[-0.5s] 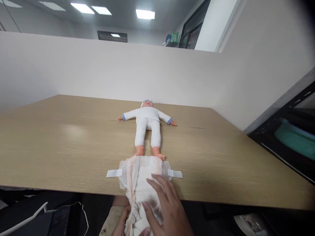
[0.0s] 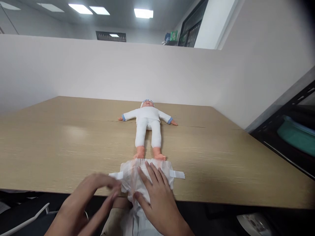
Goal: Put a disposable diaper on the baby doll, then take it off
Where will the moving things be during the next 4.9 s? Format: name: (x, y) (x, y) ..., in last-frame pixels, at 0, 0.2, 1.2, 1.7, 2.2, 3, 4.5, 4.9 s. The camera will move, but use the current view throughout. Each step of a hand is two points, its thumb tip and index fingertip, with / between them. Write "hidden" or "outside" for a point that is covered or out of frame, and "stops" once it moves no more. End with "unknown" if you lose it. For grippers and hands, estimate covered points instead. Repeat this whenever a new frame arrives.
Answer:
baby doll in white outfit: (148, 120) (148, 120) (147, 114) (146, 109) (146, 109) (148, 118) stops
white disposable diaper: (145, 193) (144, 196) (145, 182) (148, 151) (146, 142) (147, 139) (148, 121) (147, 124)
left hand: (113, 190)/(118, 181) (132, 146)/(146, 139) (159, 135)/(164, 129) (156, 119)/(159, 110) (155, 118)/(158, 109) (135, 140)/(138, 134) (142, 108)/(140, 113) (144, 110)/(143, 117)
right hand: (137, 193)/(137, 168) (137, 191)/(138, 168) (137, 174)/(138, 156) (138, 135)/(140, 127) (145, 125)/(142, 123) (165, 137)/(155, 134) (156, 112)/(155, 115) (155, 116)/(153, 118)

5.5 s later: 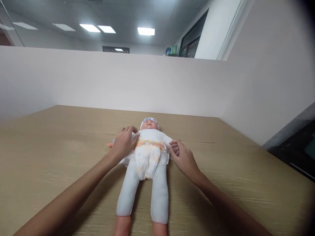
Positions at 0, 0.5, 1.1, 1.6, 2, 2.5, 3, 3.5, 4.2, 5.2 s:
left hand: (139, 134)/(138, 135) (164, 150)/(162, 147) (165, 157)/(162, 146) (164, 156)/(161, 143) (163, 156)/(161, 142) (163, 149)/(161, 137) (126, 150)/(119, 153) (125, 155)/(116, 158) (132, 138)/(123, 147) (136, 139)/(136, 140)
right hand: (169, 146)/(169, 146) (169, 158)/(172, 160) (172, 153)/(179, 160) (157, 140)/(163, 149) (164, 147)/(164, 149) (165, 157)/(158, 147) (157, 147)/(151, 136) (133, 142)/(130, 136) (135, 135)/(133, 143) (140, 137)/(147, 142)

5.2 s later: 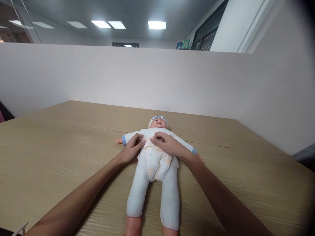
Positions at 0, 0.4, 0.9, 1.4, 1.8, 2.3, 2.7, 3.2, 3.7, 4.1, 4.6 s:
left hand: (146, 140)/(145, 140) (145, 139)/(144, 138) (150, 180)/(144, 178) (153, 176)/(141, 178) (151, 177)/(148, 178) (151, 177)/(142, 176) (150, 174)/(139, 164) (150, 174)/(146, 172) (146, 163)/(146, 162) (144, 158)/(144, 164) (143, 158)/(139, 161)
right hand: (150, 138)/(157, 144) (155, 140)/(156, 137) (165, 197)/(163, 200) (161, 178)/(166, 184) (163, 181)/(163, 184) (162, 182)/(167, 178) (165, 176)/(172, 176) (165, 178)/(169, 181) (160, 176)/(162, 178) (162, 172)/(164, 175) (165, 173)/(169, 174)

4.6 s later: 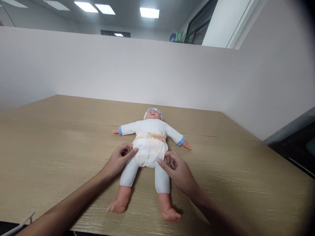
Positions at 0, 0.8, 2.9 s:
baby doll in white outfit: (150, 138) (151, 139) outside
white disposable diaper: (149, 150) (150, 151) outside
left hand: (138, 148)/(135, 151) (135, 130)/(138, 120) outside
right hand: (159, 159)/(162, 160) (180, 131)/(172, 125) outside

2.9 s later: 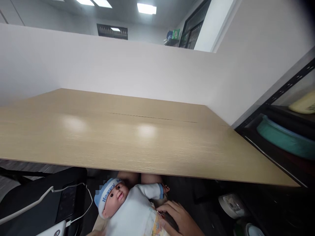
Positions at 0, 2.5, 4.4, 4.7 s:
baby doll in white outfit: (135, 216) (133, 217) (126, 218) (125, 220)
white disposable diaper: (160, 227) hidden (151, 181) (159, 193)
left hand: (139, 204)/(145, 181) outside/(169, 228) outside outside

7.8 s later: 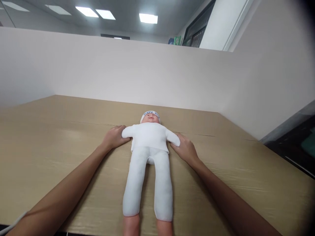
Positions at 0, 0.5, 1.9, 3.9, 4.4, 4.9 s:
baby doll in white outfit: (150, 144) (150, 130) (149, 124) (150, 128) stops
white disposable diaper: hidden hidden hidden hidden outside (143, 235)
left hand: (130, 137)/(126, 133) (132, 125)/(129, 119) (126, 123)/(124, 117) unknown
right hand: (173, 142)/(173, 138) (170, 129)/(171, 129) (175, 129)/(175, 123) unknown

